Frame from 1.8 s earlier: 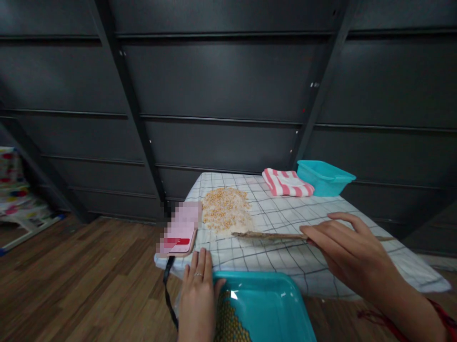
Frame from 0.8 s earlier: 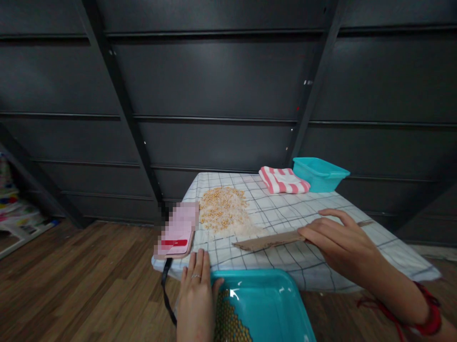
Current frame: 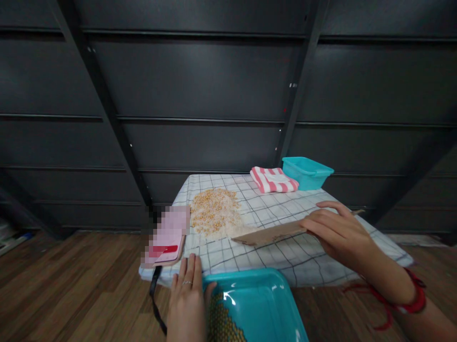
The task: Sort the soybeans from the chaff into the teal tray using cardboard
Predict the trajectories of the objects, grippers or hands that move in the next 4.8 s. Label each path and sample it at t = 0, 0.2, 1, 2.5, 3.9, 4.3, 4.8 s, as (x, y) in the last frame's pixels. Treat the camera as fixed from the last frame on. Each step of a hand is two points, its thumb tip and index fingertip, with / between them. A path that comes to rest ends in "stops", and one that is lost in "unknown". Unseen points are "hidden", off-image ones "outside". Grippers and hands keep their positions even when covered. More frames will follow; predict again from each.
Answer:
brown cardboard piece: (289, 230) (312, 244) (302, 244) (275, 238) (265, 233) (264, 229) (272, 243)
left hand: (206, 278)/(199, 257) (208, 278)/(201, 257) (207, 279)/(202, 257) (197, 280)/(194, 259) stops
right hand: (313, 223)/(299, 228) (347, 241)/(329, 247) (334, 236)/(317, 244) (304, 233)/(290, 242) (288, 231)/(275, 236) (289, 223)/(274, 229) (305, 235)/(286, 244)

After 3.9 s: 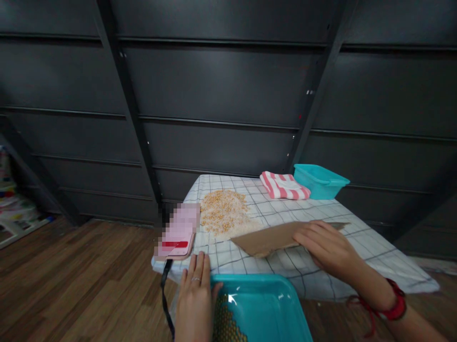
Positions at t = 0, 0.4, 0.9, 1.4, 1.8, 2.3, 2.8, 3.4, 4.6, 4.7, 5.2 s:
brown cardboard piece: (284, 237) (284, 233) (291, 248) (275, 237) (273, 222) (254, 191) (262, 196) (269, 202) (262, 208) (259, 207) (264, 210)
right hand: (308, 237)/(294, 241) (311, 229)/(295, 233) (326, 243)/(306, 250) (300, 236)/(284, 240) (304, 217)/(287, 218) (266, 188)/(249, 182) (276, 193)/(259, 188) (282, 195)/(268, 191) (276, 202)/(264, 194) (272, 203)/(256, 198) (280, 205)/(264, 200)

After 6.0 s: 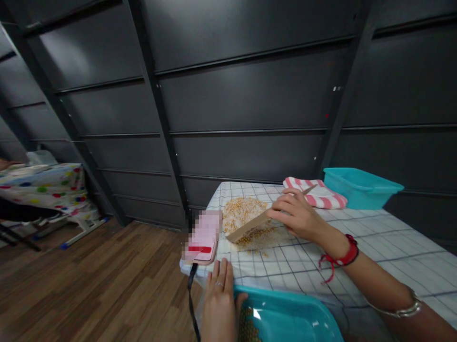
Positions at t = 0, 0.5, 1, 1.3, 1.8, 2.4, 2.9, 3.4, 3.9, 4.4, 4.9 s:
brown cardboard piece: (264, 219) (269, 223) (270, 231) (265, 229) (270, 230) (284, 242) (284, 245) (274, 241) (283, 244) (292, 252) (288, 247)
right hand: (283, 213)/(267, 216) (295, 213)/(279, 216) (298, 220)/(280, 223) (288, 219)/(272, 224) (294, 222)/(280, 226) (310, 233)/(295, 240) (311, 238)/(295, 242) (297, 233)/(284, 238) (311, 238)/(299, 242) (323, 243)/(309, 249) (313, 243)/(300, 246)

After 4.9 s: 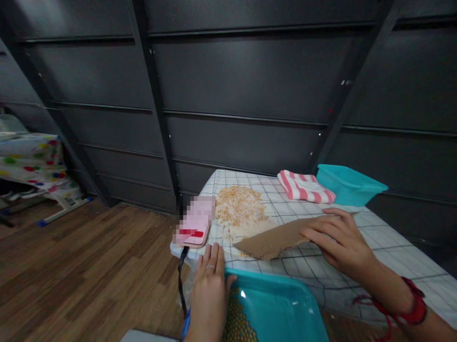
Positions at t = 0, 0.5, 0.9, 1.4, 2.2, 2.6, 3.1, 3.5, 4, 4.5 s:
brown cardboard piece: (289, 235) (283, 231) (295, 243) (293, 242) (312, 245) (314, 252) (329, 245) (336, 243) (337, 260) hidden
right hand: (316, 231)/(302, 234) (306, 227)/(293, 230) (329, 236)/(314, 242) (320, 236)/(306, 242) (350, 238)/(333, 244) (344, 248)/(328, 252) (366, 247)/(348, 248) (373, 251)/(353, 251) (382, 265)/(357, 264) unknown

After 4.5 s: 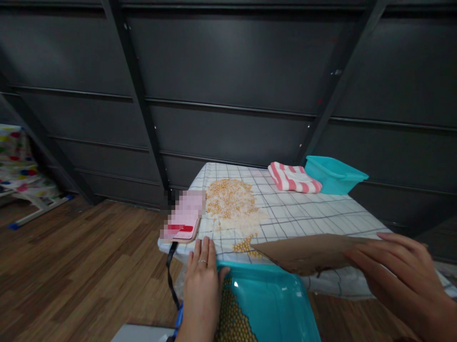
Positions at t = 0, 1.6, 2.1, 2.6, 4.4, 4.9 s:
brown cardboard piece: hidden (315, 247) hidden hidden (324, 260) (313, 257)

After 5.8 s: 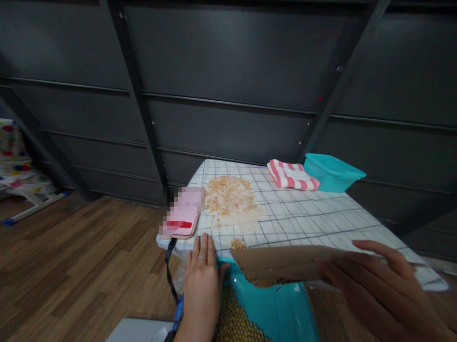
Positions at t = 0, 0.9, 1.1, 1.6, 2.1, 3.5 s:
brown cardboard piece: (308, 264) (308, 266) (311, 270) (320, 269) (329, 268) hidden
right hand: (355, 284)/(320, 277) (359, 297)/(321, 281) (366, 301)/(324, 281) unknown

